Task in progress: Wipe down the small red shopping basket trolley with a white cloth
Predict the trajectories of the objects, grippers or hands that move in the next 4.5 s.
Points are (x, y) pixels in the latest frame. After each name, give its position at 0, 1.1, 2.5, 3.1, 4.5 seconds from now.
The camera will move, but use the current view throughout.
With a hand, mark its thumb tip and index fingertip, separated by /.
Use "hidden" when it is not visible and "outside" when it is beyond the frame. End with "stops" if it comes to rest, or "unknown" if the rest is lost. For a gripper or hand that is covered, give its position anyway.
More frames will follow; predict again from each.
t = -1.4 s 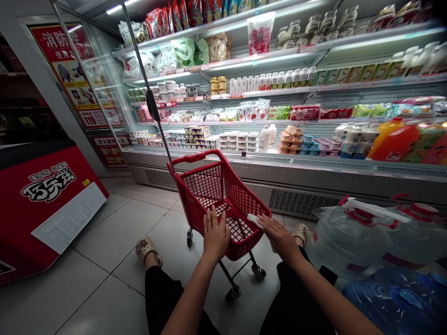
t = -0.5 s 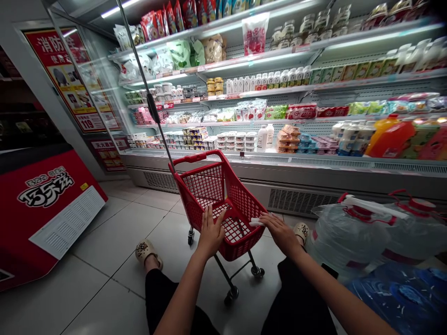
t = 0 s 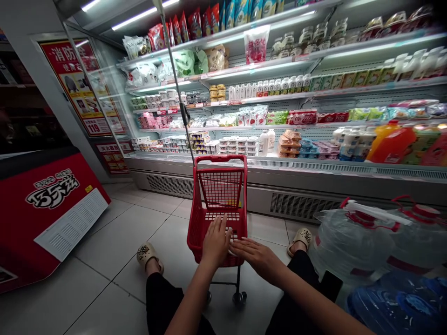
small red shopping trolley: (219, 212) (216, 214) (219, 215) (219, 214) (228, 215)
white cloth: (230, 244) (228, 221) (223, 256) (236, 223) (240, 211)
left hand: (227, 230)/(224, 216) (222, 242)/(217, 221) (227, 245)/(220, 222) stops
right hand: (247, 254)/(230, 248) (245, 229)/(229, 223) (237, 272)/(222, 264) (245, 225)/(236, 224) (258, 222)/(242, 213)

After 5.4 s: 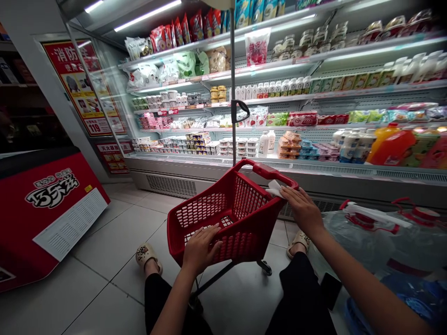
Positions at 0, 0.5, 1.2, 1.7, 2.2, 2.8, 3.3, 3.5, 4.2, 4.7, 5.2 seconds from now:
small red shopping trolley: (229, 217) (229, 216) (228, 215) (230, 215) (235, 214) (238, 213) (235, 206) stops
white cloth: (275, 188) (278, 188) (263, 195) (239, 211) (231, 219) (233, 220) (230, 214) (220, 223) (218, 228) (239, 208) (238, 214)
left hand: (221, 241)/(222, 226) (221, 242)/(222, 227) (226, 243)/(225, 224) (233, 242)/(231, 223) (238, 242)/(235, 223) (237, 241)/(234, 220) (217, 239)/(219, 221) (221, 241)/(220, 219) (214, 241)/(214, 221) (227, 240)/(228, 220) (214, 237)/(217, 219)
right hand: (293, 204)/(278, 190) (297, 204)/(280, 190) (282, 211)/(266, 198) (257, 224)/(244, 212) (244, 233)/(231, 222) (249, 235)/(235, 223) (241, 227)/(229, 215) (230, 239)/(216, 229) (231, 241)/(215, 231) (252, 224)/(239, 211) (256, 227)/(240, 215)

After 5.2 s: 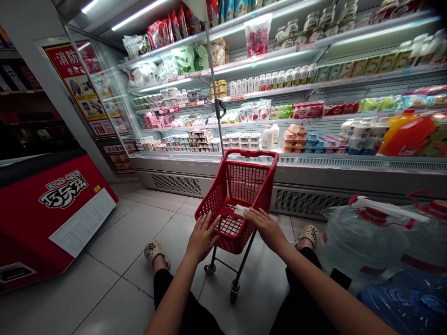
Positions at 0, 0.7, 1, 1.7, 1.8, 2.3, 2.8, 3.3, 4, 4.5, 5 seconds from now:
small red shopping trolley: (236, 201) (243, 204) (241, 203) (232, 202) (231, 202) (231, 202) (230, 202) (230, 204) (233, 208) (238, 214) (243, 215)
white cloth: (241, 211) (266, 225) (272, 221) (268, 217) (265, 218) (260, 222) (258, 231) (264, 220) (268, 213) (252, 211) (260, 213)
left hand: (218, 234)/(220, 216) (249, 251)/(251, 230) (240, 242)/(246, 224) (241, 247)/(248, 228) (243, 249)/(250, 227) (244, 254)/(249, 230) (249, 253)/(257, 228) (238, 232)/(246, 208) (234, 228)/(240, 207) stops
right hand: (260, 224)/(243, 213) (283, 241)/(270, 226) (285, 234)/(274, 218) (286, 233)/(271, 217) (282, 236)/(268, 219) (280, 236)/(265, 223) (270, 251)/(257, 235) (281, 236)/(270, 217) (286, 233)/(275, 215) (266, 231)/(257, 213) (279, 235)/(266, 218)

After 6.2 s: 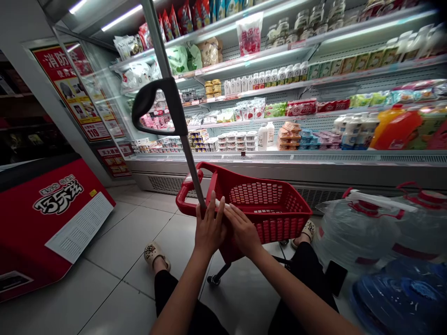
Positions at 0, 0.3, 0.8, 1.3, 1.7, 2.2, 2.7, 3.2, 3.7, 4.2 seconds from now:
small red shopping trolley: (244, 211) (245, 211) (244, 209) (239, 209) (235, 210) stops
white cloth: (220, 204) (222, 205) (232, 203) (255, 214) (254, 218) (262, 217) (254, 215) (250, 216) (240, 214) (264, 213)
left hand: (221, 220)/(223, 198) (219, 219)/(222, 198) (229, 223)/(231, 204) (220, 222)/(222, 206) (215, 224)/(217, 208) stops
right hand: (236, 224)/(224, 207) (239, 224)/(226, 208) (247, 224)/(237, 207) (267, 223)/(263, 207) (260, 223)/(258, 212) (264, 216)/(263, 212) (261, 209)/(258, 215) (258, 210)/(251, 207) (249, 226)/(243, 214) (280, 229)/(265, 213)

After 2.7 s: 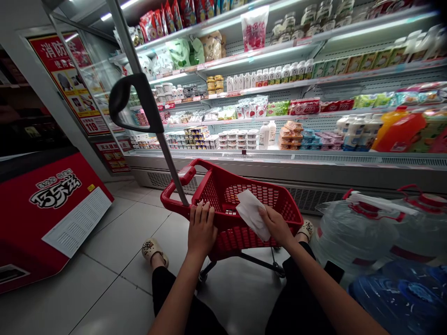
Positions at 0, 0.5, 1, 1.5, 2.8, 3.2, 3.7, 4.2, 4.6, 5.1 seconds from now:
small red shopping trolley: (233, 208) (232, 209) (233, 209) (233, 208) (232, 208) (229, 206) (227, 204) (223, 201) (217, 203) (215, 203)
white cloth: (254, 214) (249, 215) (239, 213) (264, 213) (234, 211) (279, 215) (247, 212) (254, 223) (254, 217) (238, 230)
left hand: (212, 223)/(215, 208) (212, 224)/(215, 209) (212, 225)/(215, 208) (214, 225)/(215, 210) (212, 224)/(215, 203) (213, 220)/(213, 198) (227, 227)/(234, 205) (229, 222)/(230, 205) (225, 228)/(221, 212) (224, 229)/(221, 212)
right hand: (260, 208)/(257, 214) (257, 210)/(250, 207) (248, 225)/(243, 213) (279, 228)/(265, 213) (252, 226)/(239, 212) (297, 232)/(284, 215) (263, 226)/(250, 212) (273, 244)/(259, 231) (270, 232)/(256, 222) (258, 241)/(243, 232)

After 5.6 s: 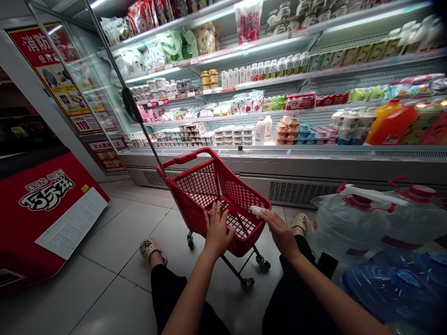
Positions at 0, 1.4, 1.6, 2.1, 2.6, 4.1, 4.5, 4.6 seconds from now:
white cloth: (257, 210) (234, 202) (235, 209) (239, 227) (234, 228) (233, 228) (241, 250) (240, 257)
left hand: (230, 226)/(229, 210) (234, 238)/(231, 219) (234, 238)/(231, 220) (231, 231)/(230, 219) (222, 228)/(222, 214) (233, 234)/(241, 230) (236, 238)/(236, 232) (236, 243)/(236, 241)
right hand: (272, 225)/(260, 214) (250, 211)/(235, 206) (251, 220)/(236, 212) (244, 219)/(240, 215) (242, 218)/(239, 219) (240, 219)/(235, 214) (245, 233)/(234, 228) (246, 239)/(236, 234)

